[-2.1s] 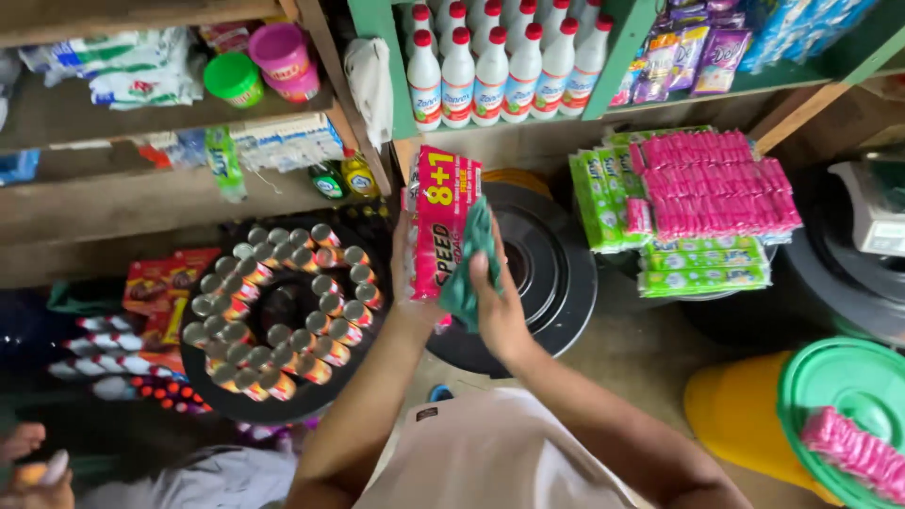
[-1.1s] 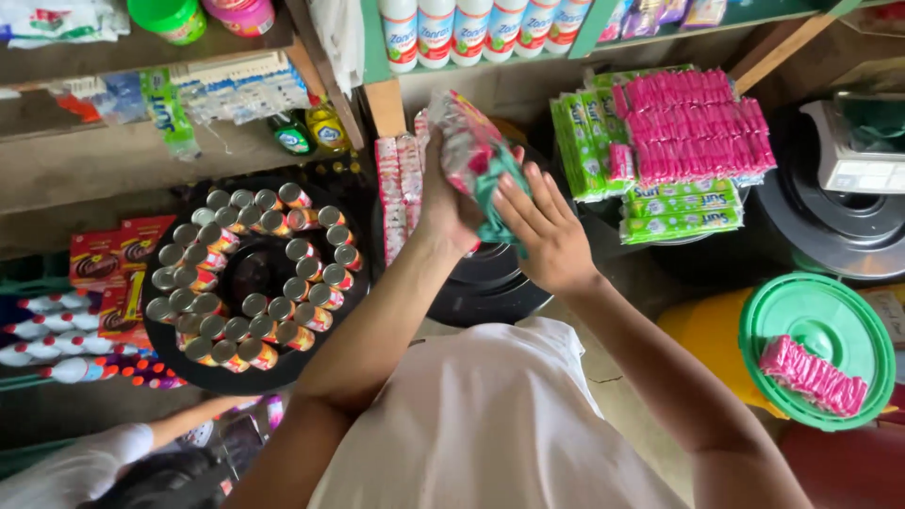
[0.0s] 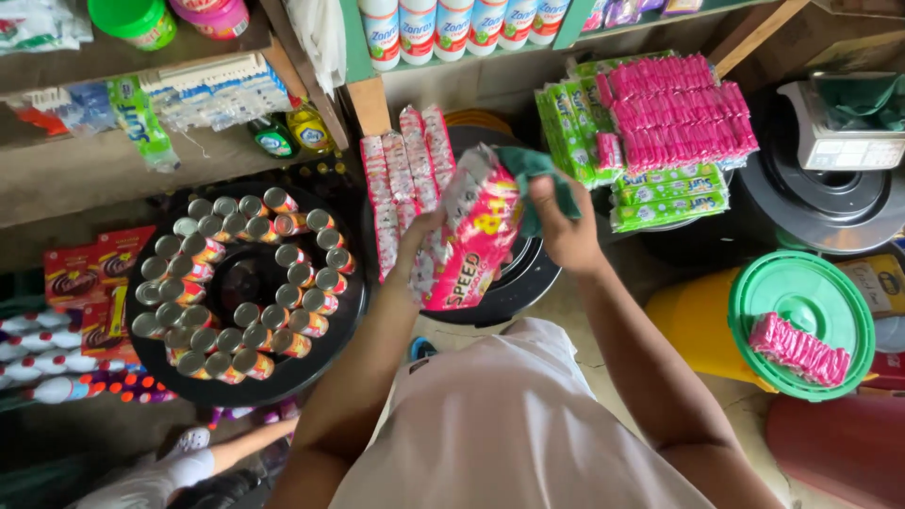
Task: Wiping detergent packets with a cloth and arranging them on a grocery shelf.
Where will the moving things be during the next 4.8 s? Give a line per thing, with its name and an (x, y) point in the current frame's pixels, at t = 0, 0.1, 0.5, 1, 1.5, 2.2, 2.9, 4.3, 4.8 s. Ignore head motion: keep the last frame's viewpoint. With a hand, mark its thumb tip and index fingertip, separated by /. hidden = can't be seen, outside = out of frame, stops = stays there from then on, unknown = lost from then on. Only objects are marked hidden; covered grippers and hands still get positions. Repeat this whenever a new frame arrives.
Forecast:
pink Speed detergent multipack: (468, 229) (466, 212) (453, 180) (490, 34) hidden hidden hidden hidden hidden
green wiping cloth: (537, 184) (550, 193) (427, 207) stops
left hand: (439, 205)/(494, 206) (421, 197)/(492, 203) (393, 165)/(464, 141) (426, 51)/(506, 20) unknown
right hand: (538, 172)/(515, 161) (550, 177)/(537, 174) (516, 200)/(541, 167) (511, 138)/(495, 83) unknown

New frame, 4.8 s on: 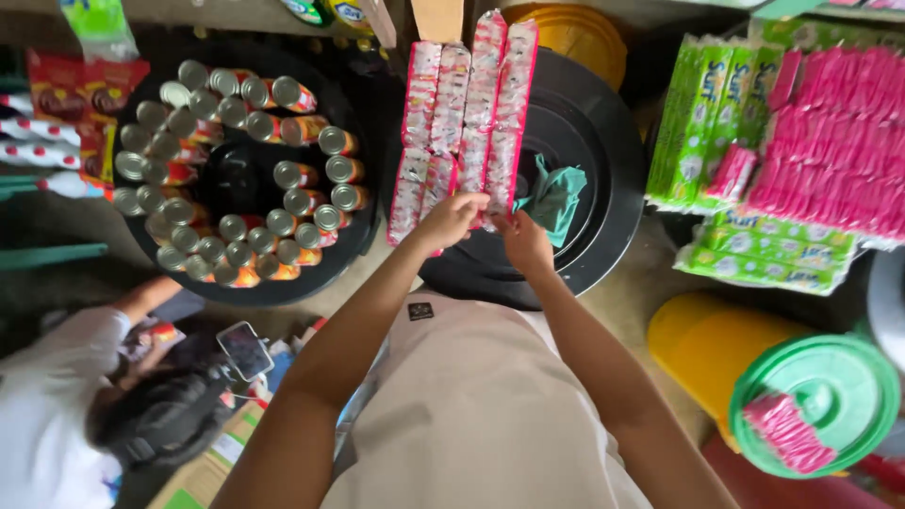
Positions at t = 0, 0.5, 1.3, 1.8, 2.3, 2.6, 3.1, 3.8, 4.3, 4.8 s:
green wiping cloth: (554, 199) (554, 199) (530, 212) (564, 209) (494, 179) (558, 125) (601, 144) (615, 239) (625, 243) (634, 234)
pink Speed detergent multipack: (501, 175) (503, 200) (493, 204) (523, 192) (558, 141) (552, 202) (604, 246) (689, 271) (681, 325) (672, 324)
left hand: (474, 204)/(481, 200) (485, 195)/(480, 200) (455, 183)/(466, 201) (470, 178)/(496, 188) (468, 133)/(527, 160) (495, 152)/(535, 152) (536, 171)/(566, 161) (559, 224)/(590, 207) (562, 248)/(600, 223) (554, 241)/(591, 222)
right hand: (493, 221)/(510, 230) (495, 214)/(498, 215) (520, 240)/(519, 220) (559, 226)/(583, 207) (473, 225)/(503, 187) (555, 169)/(591, 115) (601, 174)/(634, 124) (610, 298)/(618, 254) (636, 294)/(647, 254) (663, 259)/(696, 207)

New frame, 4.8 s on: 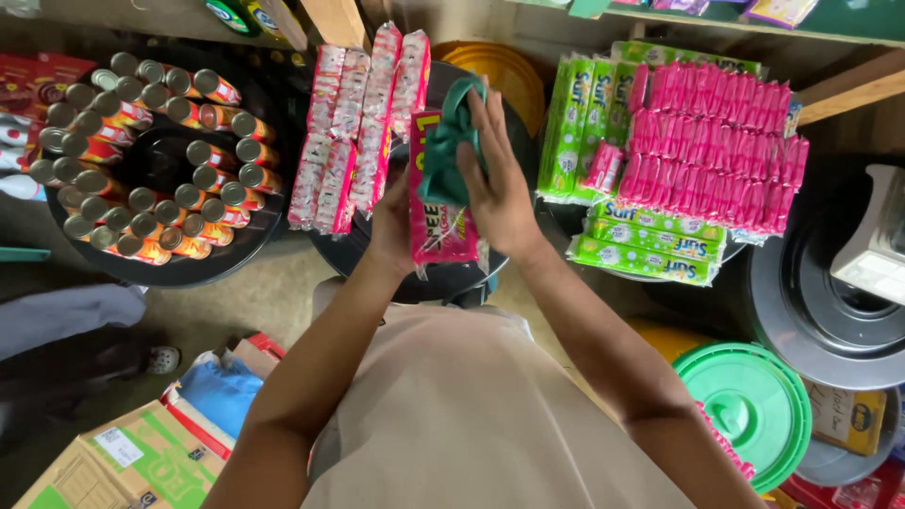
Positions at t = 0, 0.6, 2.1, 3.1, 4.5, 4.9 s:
green wiping cloth: (450, 144) (443, 146) (280, 0) (358, 89) (410, 140) (409, 142)
pink Speed detergent multipack: (443, 194) (419, 182) (360, 138) (371, 76) (413, 198) (395, 198)
left hand: (402, 167)/(438, 152) (387, 147)/(432, 137) (320, 95)/(363, 78) (324, 42)/(380, 38) (403, 188)/(437, 155) (388, 187)/(414, 139)
right hand: (460, 155)/(472, 98) (454, 177)/(462, 131) (365, 100)/(343, 30) (411, 153)/(423, 104) (460, 129)/(440, 118) (463, 132)/(449, 123)

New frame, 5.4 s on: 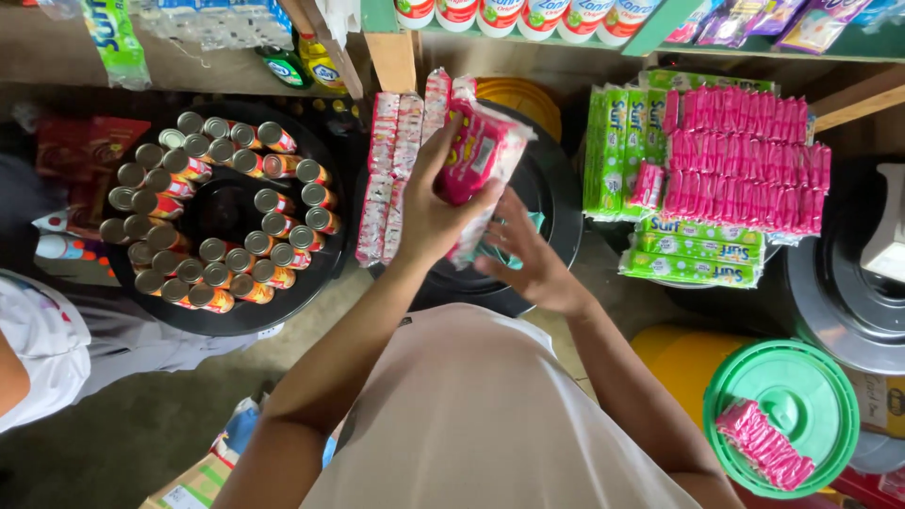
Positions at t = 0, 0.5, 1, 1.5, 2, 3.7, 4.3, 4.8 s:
pink Speed detergent multipack: (478, 170) (564, 109) outside hidden hidden hidden hidden hidden
left hand: (506, 192)/(462, 117) (527, 225)/(489, 81) outside unknown
right hand: (482, 254)/(508, 178) (532, 207)/(574, 112) unknown

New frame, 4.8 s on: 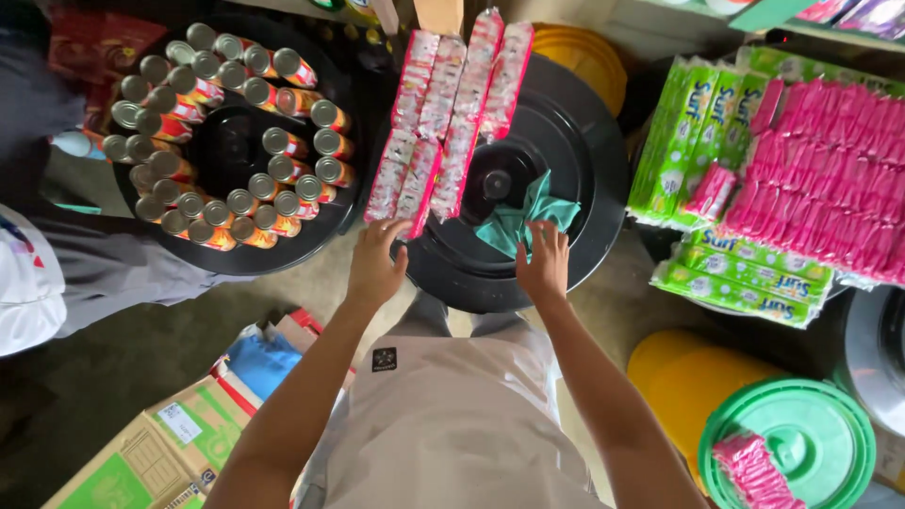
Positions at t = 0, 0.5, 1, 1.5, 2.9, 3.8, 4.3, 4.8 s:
green wiping cloth: (526, 219) (526, 219) (526, 219) (526, 219) (497, 228) (481, 267) (465, 305) (453, 259)
pink Speed detergent multipack: (506, 81) (501, 86) (500, 172) (501, 235) (497, 232) (484, 354) (491, 398) (454, 321)
left hand: (404, 248)/(408, 220) (411, 248)/(410, 203) (410, 248)/(421, 208) (480, 237)/(481, 223) (463, 207)/(503, 211) (451, 292)/(502, 286) (466, 334)/(496, 330) (427, 253)/(467, 251)
right hand: (519, 248)/(527, 224) (497, 116)/(494, 141) (505, 215)/(497, 220) (514, 261)/(504, 265) (524, 278)/(517, 208) (604, 355)/(619, 315) (557, 425)/(555, 448) (558, 434)/(547, 440)

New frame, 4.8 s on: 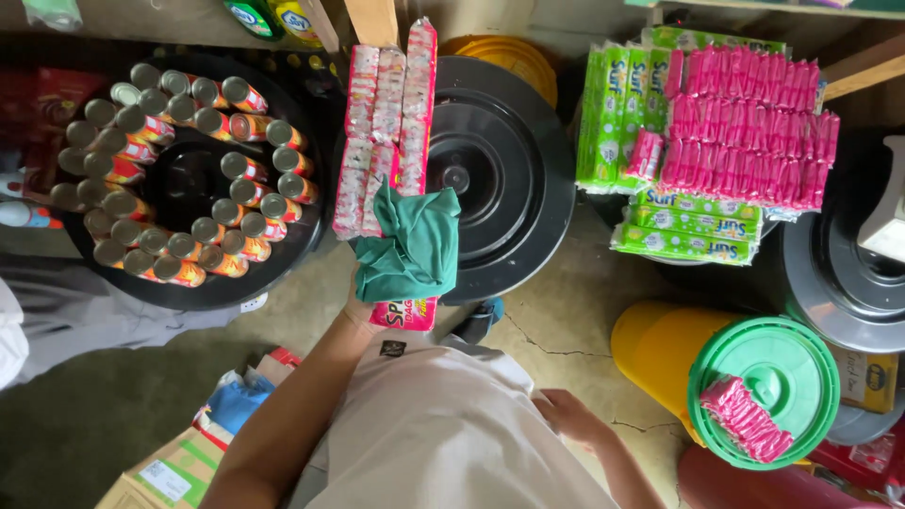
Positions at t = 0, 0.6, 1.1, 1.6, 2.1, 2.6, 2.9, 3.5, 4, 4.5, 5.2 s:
green wiping cloth: (407, 245) (368, 196) (405, 154) outside (453, 23) (458, 28) (486, 49) (388, 32) outside (475, 28) (506, 18)
pink Speed detergent multipack: (404, 290) (360, 232) (379, 189) (424, 76) (458, 45) (484, 9) (486, 47) (449, 16) (403, 20) (426, 46) (450, 81)
left hand: (374, 234)/(413, 229) (330, 186)/(360, 179) (363, 132)/(403, 125) (384, 62)/(421, 49) (434, 8)/outside (446, 7)/outside (460, 40)/(505, 46) (388, 15)/(437, 7) outside (359, 2)/(420, 10) (419, 31)/(452, 23)
right hand: (532, 400)/(524, 409) (505, 393)/(503, 403) (518, 177)/(528, 142) (395, 10)/outside (447, 10)/outside (442, 29)/outside (477, 33)/outside (379, 57)/outside outside (497, 0)/outside (449, 42)/outside

